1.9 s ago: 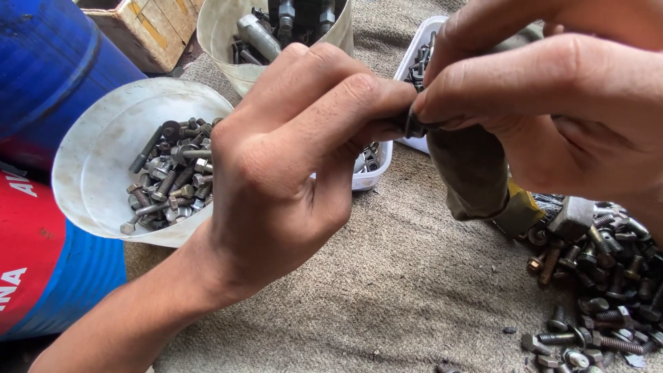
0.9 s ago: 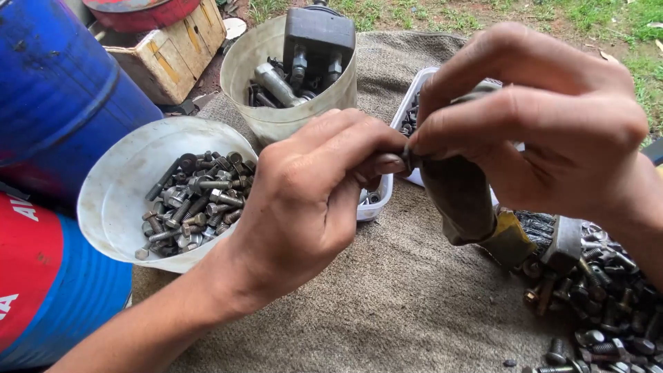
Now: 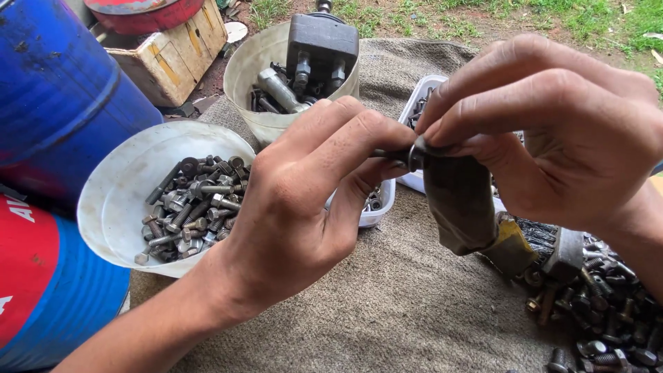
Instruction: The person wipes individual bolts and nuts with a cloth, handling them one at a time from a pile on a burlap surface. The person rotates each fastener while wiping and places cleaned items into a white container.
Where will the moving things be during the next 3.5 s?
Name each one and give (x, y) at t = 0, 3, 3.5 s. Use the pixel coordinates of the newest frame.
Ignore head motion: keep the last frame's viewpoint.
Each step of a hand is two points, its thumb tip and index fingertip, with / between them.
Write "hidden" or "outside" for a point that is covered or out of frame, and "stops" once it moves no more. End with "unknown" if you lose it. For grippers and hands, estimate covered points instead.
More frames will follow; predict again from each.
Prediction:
dark olive cloth: (459, 199) (462, 213) (453, 201)
long flange bolt: (402, 155) (406, 167) (401, 169)
left hand: (388, 149)/(410, 152) (392, 155)/(409, 157) (379, 154)/(400, 166)
right hand: (464, 118)/(437, 128) (474, 131)/(420, 148) (472, 143)/(418, 157)

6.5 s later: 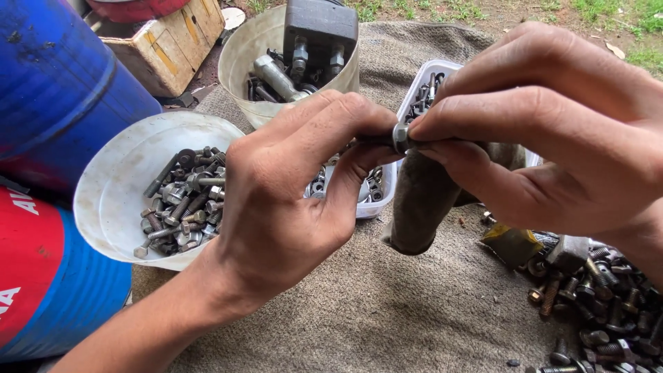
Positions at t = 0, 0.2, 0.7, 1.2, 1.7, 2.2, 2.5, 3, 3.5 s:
dark olive cloth: (425, 197) (421, 200) (422, 211) (437, 213) (427, 214) (420, 209) stops
left hand: (382, 137)/(394, 134) (376, 141)/(392, 141) (382, 144)/(399, 143) (380, 142)/(399, 141) (381, 144)/(395, 148) (387, 142)/(397, 144) (390, 148)/(399, 147) (391, 143)/(398, 145) (394, 142)/(392, 138)
right hand: (430, 136)/(421, 116) (423, 141)/(420, 119) (424, 154)/(422, 131) (432, 147)/(415, 138) (431, 139)/(412, 137) (430, 142)/(421, 129) (432, 148)/(420, 131) (442, 157)/(431, 130) (434, 149)/(429, 127)

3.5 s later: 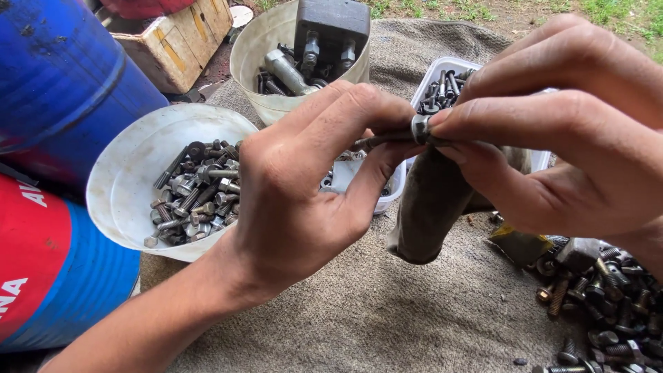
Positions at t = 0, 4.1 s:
long flange bolt: (396, 135) (420, 139)
left hand: (409, 131)/(408, 126) (451, 193)/(409, 65)

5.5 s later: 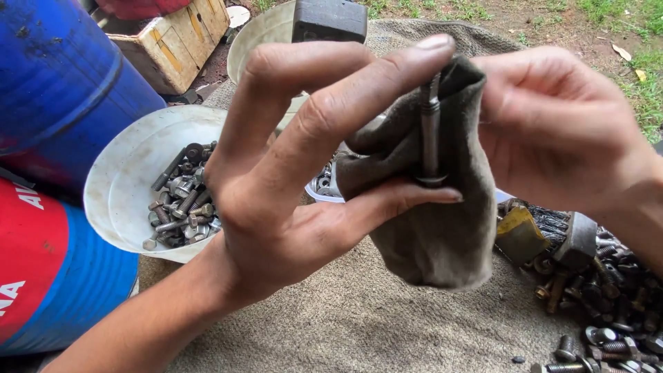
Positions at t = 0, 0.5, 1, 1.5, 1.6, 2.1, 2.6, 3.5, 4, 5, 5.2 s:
dark olive cloth: (435, 186) (445, 206) (441, 192) (456, 212) (450, 212) (441, 199) (434, 164) (441, 166) (433, 115) (437, 206) (430, 164)
long flange bolt: (430, 133) (426, 128) (436, 143) (449, 150) (445, 153) (436, 145) (434, 122) (412, 143) (348, 91) (417, 167) (410, 146)
left hand: (453, 173)/(415, 60) (454, 182)/(422, 83) (454, 180)/(424, 79) (461, 202)/(434, 76) (460, 197)/(432, 80) (451, 192)/(428, 72) (440, 166)/(434, 68) (405, 142)/(390, 130) (381, 123)/(368, 94) (373, 135)/(414, 140) (384, 134)/(407, 142)
right hand: (489, 88)/(438, 115) (433, 167)/(440, 154) (459, 146)/(432, 130) (473, 141)/(441, 120) (469, 158)/(424, 126) (456, 160)/(455, 144) (457, 125)/(471, 91) (482, 101)/(457, 93) (500, 77)/(504, 39) (459, 146)/(444, 122) (469, 97)/(455, 74)

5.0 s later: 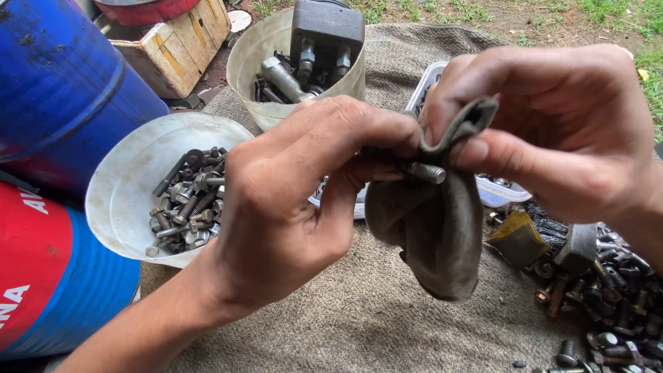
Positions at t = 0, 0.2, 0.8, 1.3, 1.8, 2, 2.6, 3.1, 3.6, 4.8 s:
dark olive cloth: (435, 207) (429, 166) (413, 133) (407, 131) (429, 122) (422, 115) (414, 170) (422, 178) (418, 165) (410, 173)
long flange bolt: (416, 169) (409, 148) (251, 169) stops
short hex bolt: hidden hidden hidden hidden (396, 125) (402, 107) (416, 129) (421, 138) (408, 116) (406, 132)
left hand: (371, 138)/(411, 143) (382, 137)/(404, 145) (471, 332)/(433, 300) (543, 351)/(552, 344) (426, 207)/(454, 196) (406, 157)/(409, 134) (416, 133)/(400, 120) (415, 151)/(412, 128) (398, 128)/(388, 108) (398, 134)/(391, 119)
right hand: (456, 148)/(442, 125) (466, 100)/(452, 77) (446, 68)/(464, 49) (443, 63)/(459, 52) (454, 68)/(468, 41) (479, 77)/(475, 38) (443, 121)/(439, 91) (457, 112)/(443, 84) (464, 139)/(439, 62) (436, 151)/(433, 97)

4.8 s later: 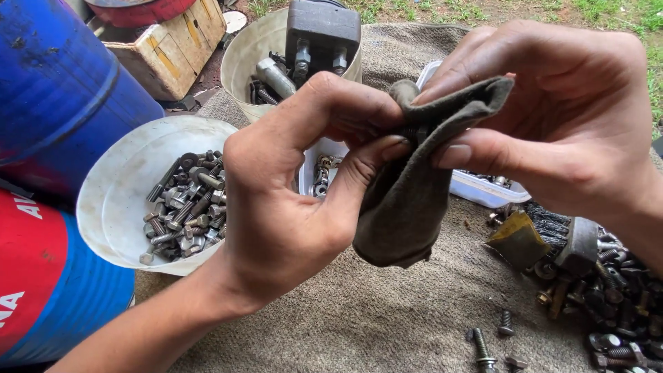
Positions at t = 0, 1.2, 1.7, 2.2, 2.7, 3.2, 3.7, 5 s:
dark olive cloth: (412, 176) (412, 184) (420, 118) (421, 121) (436, 122) (414, 180) (408, 172) (411, 157)
bolt with washer: (482, 350) (482, 350) (482, 350) (456, 251) (411, 82) (418, 117) (415, 122) (415, 115)
left hand: (400, 137)/(393, 123) (367, 148)/(381, 142) unknown
right hand: (438, 154)/(435, 99) (446, 119)/(437, 94) (444, 62)/(475, 40) (434, 66)/(472, 55) (483, 75)/(491, 27) (436, 128)/(433, 93) (424, 143)/(423, 99) (421, 135)/(438, 83)

